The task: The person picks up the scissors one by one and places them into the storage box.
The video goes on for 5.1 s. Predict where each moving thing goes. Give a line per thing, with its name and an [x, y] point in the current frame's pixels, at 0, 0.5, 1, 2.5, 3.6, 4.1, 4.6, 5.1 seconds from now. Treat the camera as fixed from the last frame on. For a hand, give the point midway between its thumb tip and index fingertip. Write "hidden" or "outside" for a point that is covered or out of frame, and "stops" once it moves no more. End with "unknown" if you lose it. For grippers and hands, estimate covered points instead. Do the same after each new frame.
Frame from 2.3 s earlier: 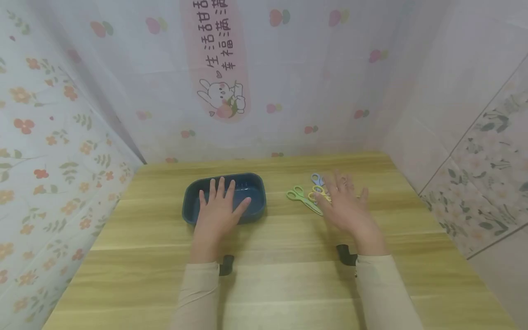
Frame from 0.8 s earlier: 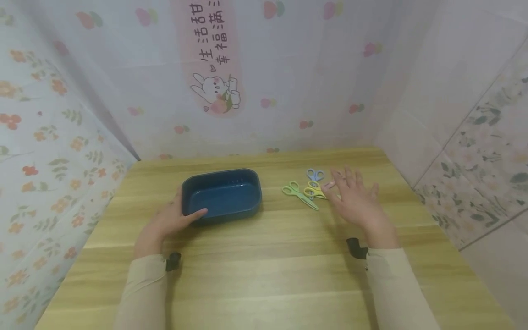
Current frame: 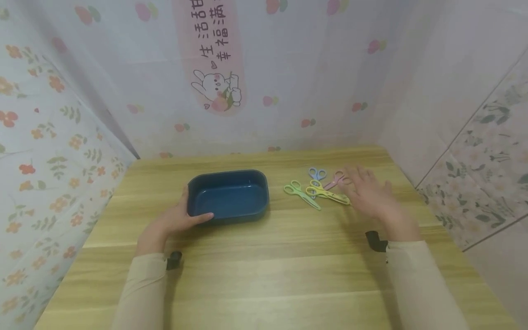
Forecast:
light green scissors: [342, 197] [342, 197] [342, 197] [347, 198] [346, 196] [343, 176] [322, 165] [296, 162]
right hand: [344, 173] [355, 170] [357, 187] [357, 201] [360, 195] [360, 176] [338, 165] [311, 163]

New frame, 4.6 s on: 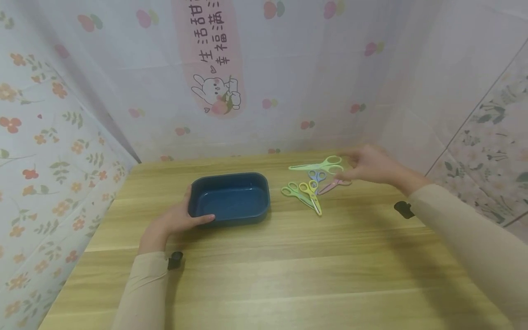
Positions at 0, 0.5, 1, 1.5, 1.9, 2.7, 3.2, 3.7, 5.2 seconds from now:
light green scissors: [321, 166] [295, 164] [264, 164] [235, 176] [224, 189] [217, 203] [218, 208] [219, 210] [228, 215]
right hand: [337, 166] [310, 164] [277, 163] [249, 175] [239, 188] [230, 202] [232, 208] [234, 212] [230, 186]

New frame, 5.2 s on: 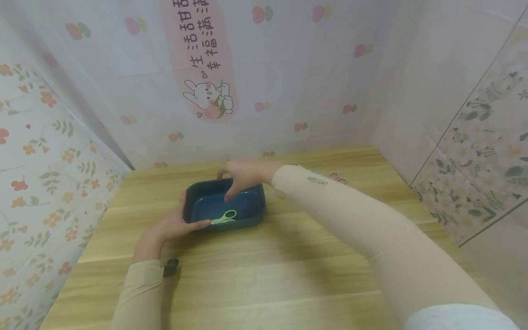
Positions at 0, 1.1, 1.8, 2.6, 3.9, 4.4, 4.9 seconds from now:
pink scissors: [336, 179] [336, 179] [336, 179] [336, 179] [332, 193] [336, 196] [336, 196]
right hand: [224, 190] [269, 149] [306, 155] [331, 177] [341, 194] [347, 193] [349, 194]

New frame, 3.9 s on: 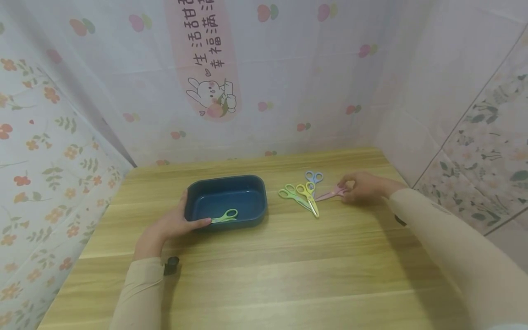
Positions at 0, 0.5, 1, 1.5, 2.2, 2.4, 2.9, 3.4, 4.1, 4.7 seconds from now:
pink scissors: [335, 193] [338, 197] [338, 196] [338, 196] [338, 197] [339, 196] [341, 196] [351, 173] [322, 148] [296, 141]
right hand: [343, 195] [349, 194] [351, 195] [350, 197] [350, 196] [350, 195] [355, 194] [363, 172] [337, 147] [312, 141]

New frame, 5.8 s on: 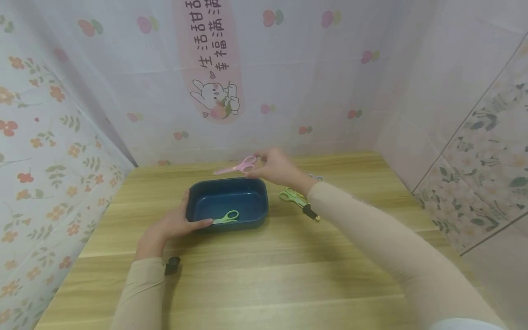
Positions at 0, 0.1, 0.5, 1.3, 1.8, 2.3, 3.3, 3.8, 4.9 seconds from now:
pink scissors: [239, 168] [235, 170] [226, 185] [219, 195] [216, 195] [217, 197] [218, 204] stops
right hand: [249, 167] [244, 171] [231, 189] [227, 200] [221, 200] [226, 201] [232, 208] [232, 202] [251, 149]

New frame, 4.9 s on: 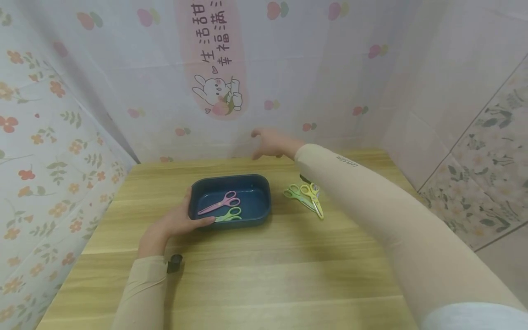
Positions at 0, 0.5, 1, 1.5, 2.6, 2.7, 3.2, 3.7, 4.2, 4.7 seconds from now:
yellow scissors: [314, 196] [314, 196] [314, 196] [314, 196] [327, 200] [331, 200] [335, 200] stops
right hand: [254, 146] [288, 138] [313, 155] [313, 182] [340, 199] [344, 200] [351, 203] stops

